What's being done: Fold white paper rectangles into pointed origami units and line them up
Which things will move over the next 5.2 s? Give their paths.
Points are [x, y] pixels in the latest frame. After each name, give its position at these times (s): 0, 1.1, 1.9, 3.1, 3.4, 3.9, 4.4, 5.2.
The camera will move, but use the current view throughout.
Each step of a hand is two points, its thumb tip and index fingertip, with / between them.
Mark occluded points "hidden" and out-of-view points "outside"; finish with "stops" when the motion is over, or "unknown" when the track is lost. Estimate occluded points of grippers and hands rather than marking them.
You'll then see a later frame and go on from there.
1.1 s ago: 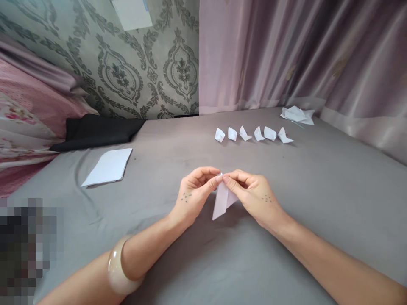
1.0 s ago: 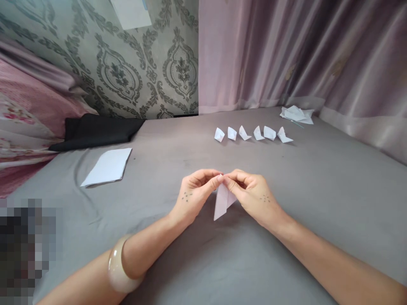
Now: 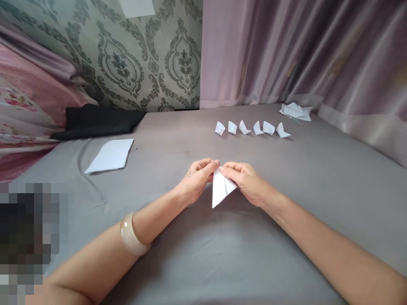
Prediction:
white folded origami paper: [221, 187] [229, 164] [230, 167] [230, 174] [231, 176] [225, 172] [215, 163] [214, 168]
left hand: [224, 161]/[212, 174] [227, 172]/[228, 169] [231, 176]/[229, 176] [226, 168]/[228, 170] [229, 170]/[229, 171] [225, 171]/[227, 168] [215, 170]/[213, 170] [215, 170]/[222, 164]
right hand: [219, 169]/[227, 180] [237, 151]/[233, 164] [233, 156]/[228, 157] [230, 157]/[230, 166] [231, 158]/[230, 168] [228, 158]/[224, 166] [219, 172]/[225, 159] [224, 173]/[227, 186]

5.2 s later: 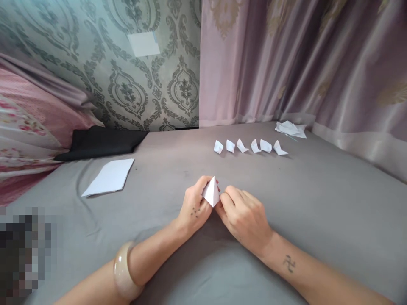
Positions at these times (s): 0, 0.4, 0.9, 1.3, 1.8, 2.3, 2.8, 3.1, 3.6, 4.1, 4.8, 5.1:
white folded origami paper: [212, 191] [213, 194] [217, 201] [222, 203] [224, 207] [216, 193] [217, 197] [216, 194] [218, 199] [221, 195] [221, 192] [218, 190]
left hand: [213, 193]/[219, 186] [213, 191]/[219, 183] [219, 197]/[217, 176] [222, 206]/[224, 182] [227, 200]/[228, 202] [221, 188]/[220, 188] [221, 191]/[218, 193] [219, 188]/[215, 190] [222, 189]/[218, 197] [222, 189]/[217, 198] [218, 187]/[209, 198] [212, 186]/[206, 197]
right hand: [222, 197]/[225, 210] [225, 196]/[225, 202] [222, 186]/[216, 190] [226, 189]/[229, 198] [225, 188]/[224, 194] [218, 189]/[216, 193] [218, 192]/[219, 195] [215, 194]/[213, 200] [211, 205]/[213, 207] [214, 203]/[215, 203] [221, 190]/[221, 195] [222, 189]/[222, 194]

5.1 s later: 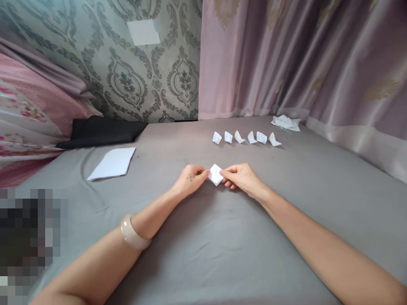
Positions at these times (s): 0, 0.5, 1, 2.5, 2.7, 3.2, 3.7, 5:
left hand: [210, 171]/[205, 181] [205, 175]/[207, 175] [208, 179]/[209, 181] [205, 174]/[204, 179] [205, 174]/[203, 179] [204, 174]/[204, 176] [205, 175]/[214, 178] [196, 180]/[203, 181]
right hand: [220, 174]/[220, 178] [220, 175]/[213, 174] [223, 181]/[213, 180] [220, 175]/[224, 183] [219, 174]/[225, 183] [219, 174]/[226, 181] [228, 169]/[222, 169] [215, 183]/[210, 177]

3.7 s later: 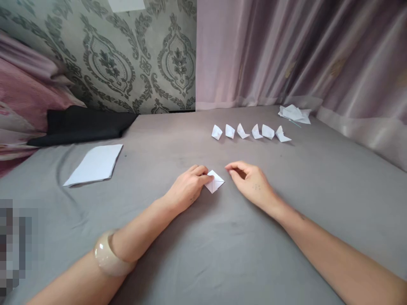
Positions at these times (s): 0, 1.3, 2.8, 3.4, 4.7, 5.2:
white folded origami paper: [214, 181] [210, 181] [214, 170] [214, 175] [213, 178] [212, 178]
left hand: [203, 179]/[214, 181] [193, 185]/[202, 184] [214, 175]/[213, 172] [208, 177]/[209, 177] [204, 179]/[203, 184] [205, 180]/[200, 187]
right hand: [230, 172]/[223, 171] [215, 189]/[209, 181] [216, 175]/[214, 172] [221, 175]/[215, 178] [220, 178]/[224, 186] [219, 179]/[228, 187]

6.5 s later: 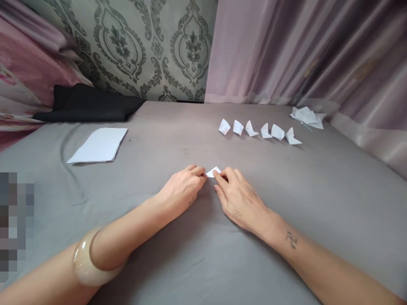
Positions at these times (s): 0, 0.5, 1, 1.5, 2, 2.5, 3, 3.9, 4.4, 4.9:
white folded origami paper: [214, 173] [213, 173] [211, 173] [217, 173] [218, 163] [218, 168] [213, 168] [217, 167] [214, 165] [218, 169]
left hand: [194, 184]/[205, 185] [194, 177]/[203, 183] [202, 178]/[208, 180] [211, 176]/[207, 175] [216, 170]/[214, 169] [221, 177]/[216, 178] [214, 165]/[212, 167] [219, 173]/[216, 172] [215, 170]/[212, 169] [221, 177]/[219, 169]
right hand: [217, 187]/[212, 173] [219, 184]/[213, 170] [216, 171]/[213, 173] [216, 174]/[215, 170] [218, 172]/[219, 159] [219, 172]/[216, 172] [218, 176]/[214, 181] [222, 172]/[220, 172] [220, 174]/[216, 173] [220, 173]/[216, 172]

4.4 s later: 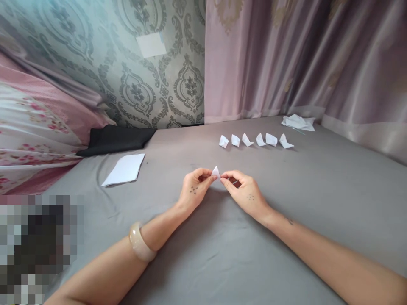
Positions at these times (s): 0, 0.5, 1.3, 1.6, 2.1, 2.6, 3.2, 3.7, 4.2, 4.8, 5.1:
white folded origami paper: [216, 173] [220, 175] [225, 180] [223, 180] [222, 179] [223, 167] [223, 175] [222, 176] [224, 172] [221, 179] [221, 180]
left hand: [218, 176]/[215, 176] [223, 181]/[221, 175] [220, 177]/[218, 183] [220, 175]/[219, 184] [224, 177]/[221, 179] [224, 169]/[219, 164] [225, 170]/[222, 176] [223, 167]/[217, 180] [225, 167]/[221, 179] [222, 167]/[218, 181] unknown
right hand: [222, 179]/[219, 179] [222, 178]/[219, 179] [228, 177]/[228, 183] [226, 178]/[224, 183] [226, 177]/[225, 180] [223, 168]/[227, 167] [223, 171]/[221, 173] [220, 172]/[224, 184] [220, 172]/[223, 184] [215, 180]/[218, 194] [216, 184]/[220, 195]

